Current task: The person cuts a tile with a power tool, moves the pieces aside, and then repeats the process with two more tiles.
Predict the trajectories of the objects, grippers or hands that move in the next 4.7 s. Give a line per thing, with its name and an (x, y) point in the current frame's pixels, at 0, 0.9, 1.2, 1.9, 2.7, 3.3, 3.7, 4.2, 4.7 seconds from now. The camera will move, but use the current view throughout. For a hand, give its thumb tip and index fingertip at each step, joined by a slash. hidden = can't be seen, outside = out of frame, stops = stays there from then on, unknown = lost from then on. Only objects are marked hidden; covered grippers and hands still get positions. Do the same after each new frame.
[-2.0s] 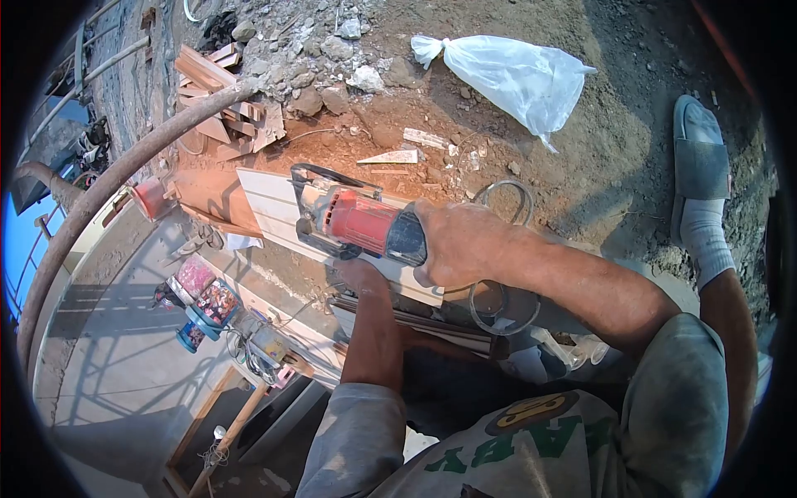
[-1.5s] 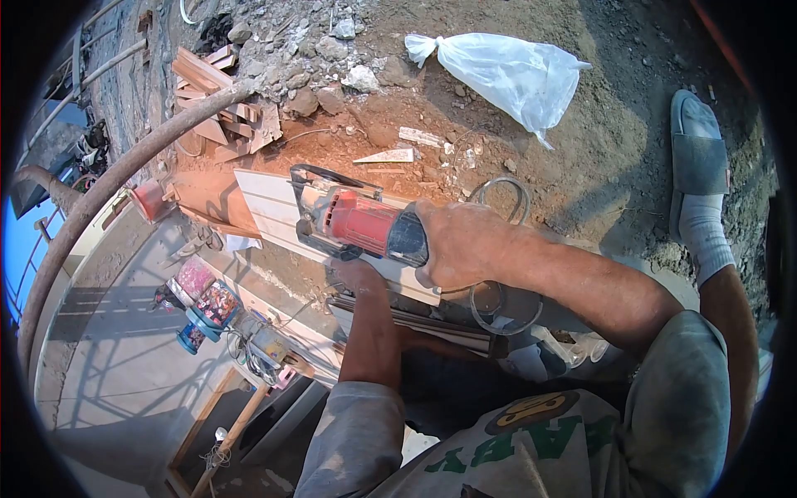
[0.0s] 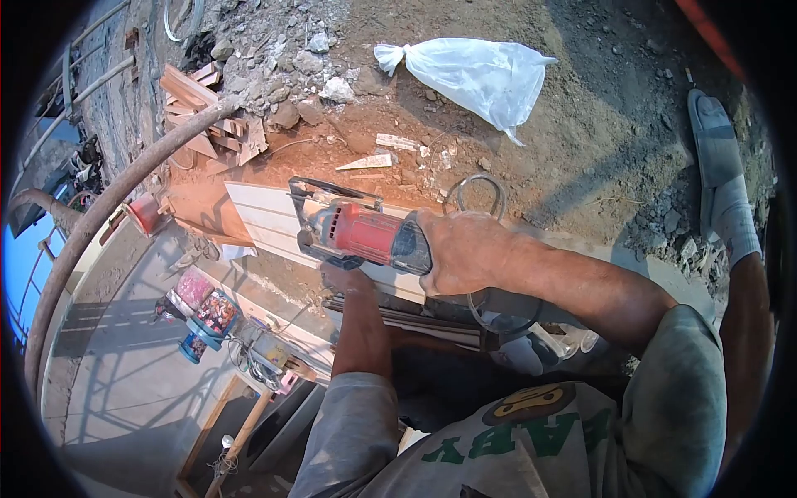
red angle grinder with guide base: (361, 232) (382, 237) (382, 237) (396, 241) (414, 244) (422, 246) (427, 248) (435, 250) (441, 252)
left hand: (348, 247)/(333, 259) (328, 247)/(332, 245) (329, 246)/(333, 245) (344, 248)/(336, 256) (348, 252)/(328, 258) (349, 246)/(337, 243) unknown
right hand: (431, 278)/(435, 229) (450, 283)/(454, 230) (453, 283)/(456, 230) (472, 288)/(474, 241) (494, 289)/(495, 252) (498, 294)/(501, 254) (498, 298)/(506, 253) (505, 300)/(510, 252) (517, 301)/(520, 259)

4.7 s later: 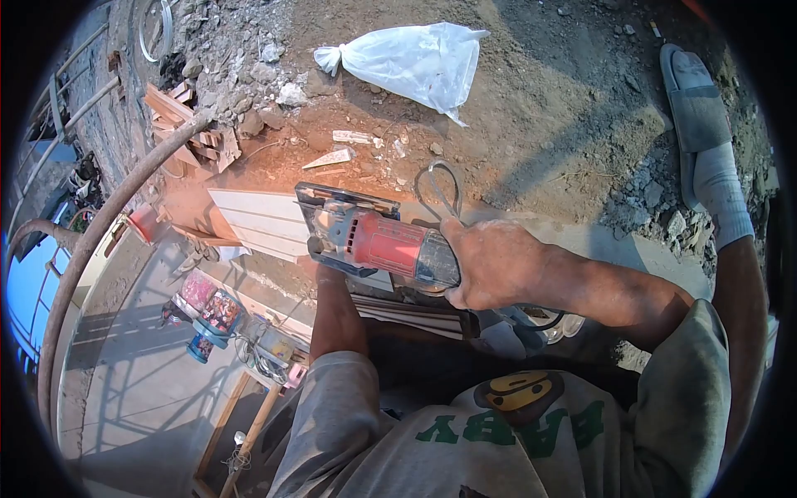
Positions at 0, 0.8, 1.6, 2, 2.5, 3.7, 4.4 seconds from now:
red angle grinder with guide base: (377, 242) (394, 244) (385, 241) (375, 238) (363, 234) (356, 232) (338, 228)
right hand: (459, 287)/(463, 243) (467, 294)/(470, 239) (466, 288)/(469, 237) (453, 286)/(457, 228) (439, 279)/(440, 219) (429, 271)/(427, 221) (404, 269)/(400, 216)

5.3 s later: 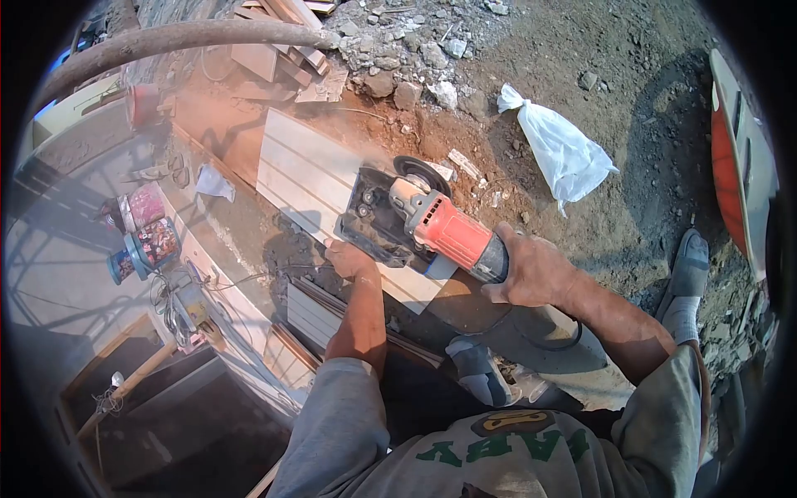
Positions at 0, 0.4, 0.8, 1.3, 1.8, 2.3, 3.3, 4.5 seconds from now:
red angle grinder with guide base: (440, 225) (428, 217) (415, 207) (397, 193) (380, 182) (357, 168) (320, 149) (298, 137)
right hand: (493, 289)/(503, 245) (480, 280)/(492, 232) (465, 272)/(478, 219) (443, 253)/(457, 204) (421, 239)/(440, 193) (402, 228)/(420, 181) (364, 199)/(381, 162) (334, 180)/(350, 147)

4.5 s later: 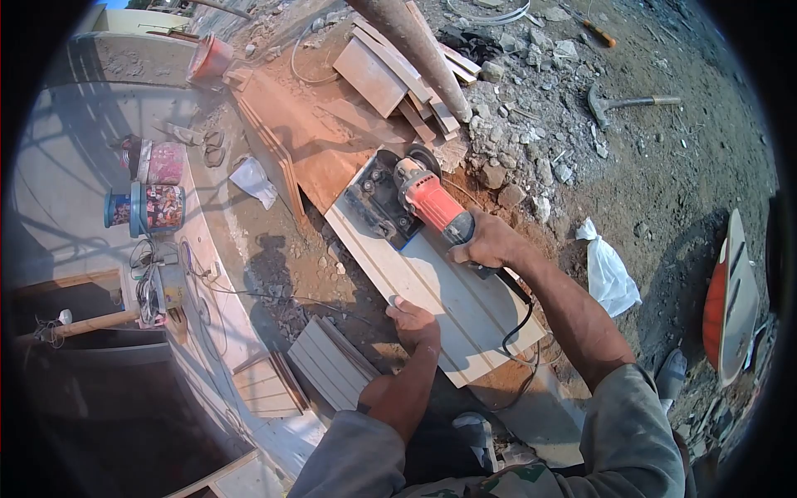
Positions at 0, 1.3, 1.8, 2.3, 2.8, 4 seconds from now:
red angle grinder with guide base: (427, 198) (402, 171) (389, 160) (376, 149) (388, 159) (476, 253)
right hand: (456, 256)/(468, 229) (428, 225)/(438, 196) (413, 211)/(428, 192) (400, 198)/(413, 182) (411, 210)/(421, 199) (501, 317)/(513, 280)

